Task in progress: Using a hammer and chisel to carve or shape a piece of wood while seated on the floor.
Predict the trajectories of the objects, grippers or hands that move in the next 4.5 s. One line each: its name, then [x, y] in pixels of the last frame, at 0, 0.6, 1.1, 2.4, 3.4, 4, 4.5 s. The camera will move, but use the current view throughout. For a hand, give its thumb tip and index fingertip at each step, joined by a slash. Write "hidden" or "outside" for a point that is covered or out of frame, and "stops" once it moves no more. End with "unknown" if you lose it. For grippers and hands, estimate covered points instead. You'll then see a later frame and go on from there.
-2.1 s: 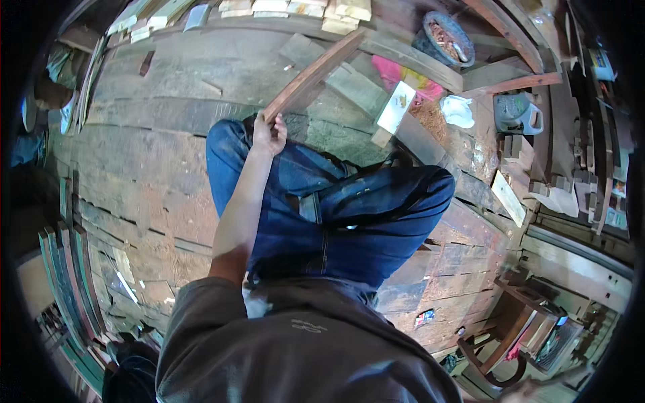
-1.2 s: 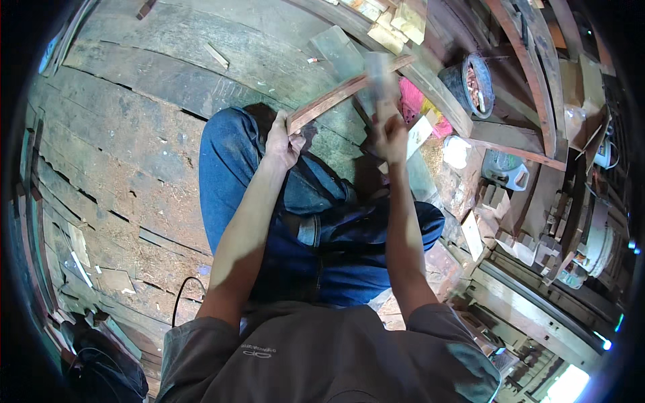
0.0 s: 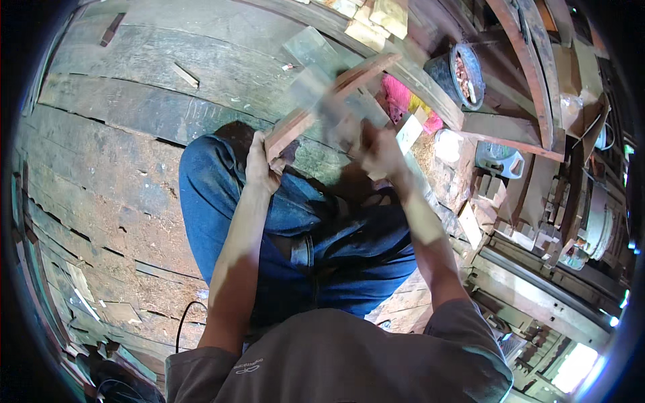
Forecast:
reddish-brown wooden plank: [333, 99] [320, 105] [325, 115] [314, 90] [298, 106] [316, 157] [277, 79]
wooden sanding paddle with gray abrasive: [333, 111] [350, 91] [334, 140] [405, 147] [416, 151] [415, 158] [413, 156]
left hand: [261, 130]/[271, 134] [266, 131]/[278, 132] [288, 132]/[269, 122] [319, 151]/[307, 144] [365, 208]/[398, 196] [352, 250]/[374, 244] [300, 104]/[275, 64]
right hand: [351, 142]/[360, 134] [360, 122]/[368, 122] [345, 176]/[359, 172] [390, 168]/[381, 172] [401, 170]/[388, 167] [402, 173]/[390, 171] [398, 172]/[391, 163]

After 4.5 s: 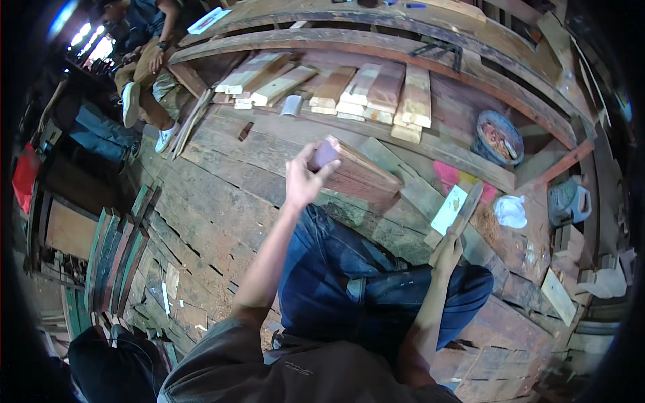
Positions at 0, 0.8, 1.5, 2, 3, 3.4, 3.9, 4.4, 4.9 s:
reddish-brown wooden plank: [358, 174] [305, 168] [252, 175] [259, 187] [264, 184] stops
wooden sanding paddle with gray abrasive: [463, 217] [450, 217] [422, 209] [422, 211] [418, 211] [421, 218] [418, 221] [406, 206] [323, 96]
left hand: [339, 164]/[327, 147] [267, 170]/[265, 171] [224, 200]/[226, 198] [238, 214]/[240, 224] [240, 146]/[238, 154] [267, 108]/[268, 120] [269, 98]/[268, 106] [220, 110]/[224, 115] [207, 89]/[212, 91]
right hand: [450, 231]/[447, 228] [439, 233]/[438, 230] [415, 234]/[419, 232] [418, 235]/[421, 233] [414, 234]/[420, 233] [412, 238]/[423, 239] [410, 240]/[421, 245] [403, 230]/[418, 228] [320, 108]/[331, 106]

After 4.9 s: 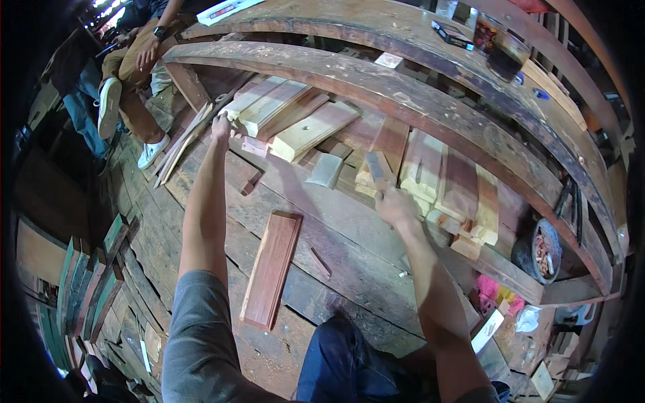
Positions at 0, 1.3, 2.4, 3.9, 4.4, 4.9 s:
pale wooden plank: [252, 97] [243, 115] [247, 247] [445, 378] [448, 375] [448, 372]
wooden sanding paddle with gray abrasive: [381, 173] [387, 179] [409, 273] [431, 372] [444, 350] [440, 346]
left hand: [213, 110]/[221, 113] [207, 144]/[212, 153] [213, 305]/[215, 295] [379, 363]/[383, 346] [393, 372]/[392, 353] [382, 369]/[381, 351]
right hand: [375, 193]/[386, 189] [386, 200]/[398, 188] [412, 292]/[405, 288] [424, 401]/[439, 378] [435, 378]/[444, 360] [426, 378]/[431, 362]

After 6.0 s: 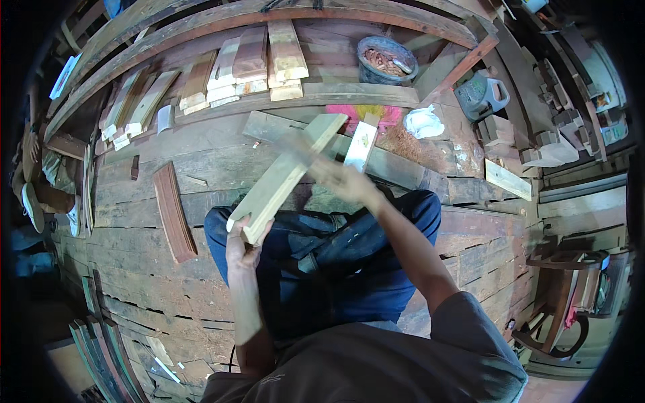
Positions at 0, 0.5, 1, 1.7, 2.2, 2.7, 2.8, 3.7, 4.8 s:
pale wooden plank: [285, 173] [304, 177] [307, 172] [303, 176] [296, 181] [285, 180] [293, 179] [288, 177] [254, 185]
wooden sanding paddle with gray abrasive: [303, 153] [352, 134] [322, 180] [297, 178] [322, 144] [277, 171] [300, 154] [324, 135] [280, 174]
left hand: [249, 215]/[254, 208] [277, 222]/[299, 200] [277, 218]/[261, 194] [265, 220]/[267, 212] [260, 228]/[261, 218] [254, 228]/[252, 216] [259, 226]/[256, 213] [247, 219]/[249, 209] [192, 218]/[197, 208]
right hand: [326, 185]/[320, 168] [356, 159]/[358, 144] [332, 206]/[332, 180] [320, 196]/[310, 176] [327, 168]/[322, 161] [315, 186]/[301, 169] [326, 169]/[314, 150] [329, 166]/[327, 142] [311, 195]/[302, 170]

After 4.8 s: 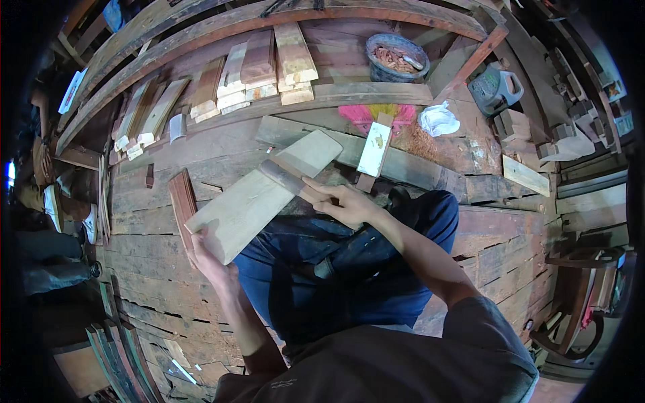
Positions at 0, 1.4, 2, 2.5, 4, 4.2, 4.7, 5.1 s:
pale wooden plank: [263, 193] [259, 189] [252, 189] [253, 183] [279, 200] [270, 200] [269, 195] [283, 194]
wooden sanding paddle with gray abrasive: [290, 180] [342, 160] [298, 176] [335, 149] [323, 152] [261, 191] [273, 178] [332, 141]
left hand: [202, 230]/[207, 219] [193, 220]/[198, 210] [182, 223]/[189, 215] [182, 224]/[188, 216] [238, 229]/[235, 214] [230, 232]/[227, 215] [219, 232]/[221, 219] [236, 237]/[232, 222]
right hand: [323, 200]/[312, 175] [343, 181]/[344, 160] [328, 197]/[322, 173] [334, 180]/[335, 160] [334, 188]/[331, 160] [302, 223]/[294, 188] [304, 210]/[297, 176] [336, 164]/[337, 144]

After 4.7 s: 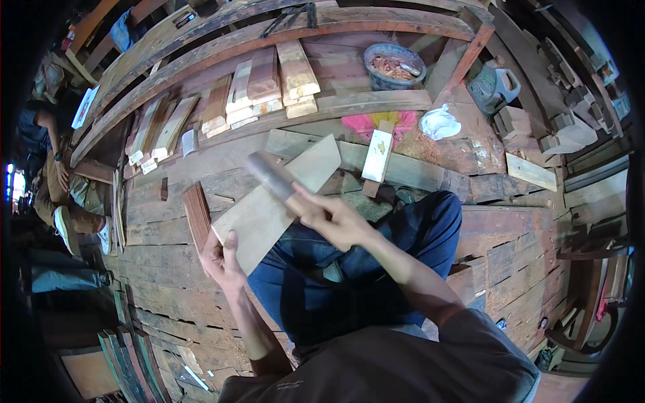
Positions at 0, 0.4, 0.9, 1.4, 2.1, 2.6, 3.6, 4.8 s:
pale wooden plank: [277, 198] [290, 197] [295, 201] [292, 205] [301, 199] [307, 202] [334, 218] [165, 244]
wooden sanding paddle with gray abrasive: [281, 184] [337, 148] [329, 149] [329, 146] [304, 180] [336, 155] [365, 170] [372, 162]
left hand: [231, 232]/[234, 221] [247, 236]/[243, 224] [264, 243]/[250, 219] [257, 241]/[242, 217] [267, 245]/[256, 218] [279, 242]/[268, 212] [313, 269]/[318, 233] [167, 279]/[163, 272]
right hand: [311, 213]/[304, 181] [341, 170]/[342, 151] [345, 175]/[342, 155] [341, 168]/[339, 149] [342, 204]/[329, 174] [363, 177]/[357, 153] [389, 183]/[373, 163] [391, 180]/[383, 162]

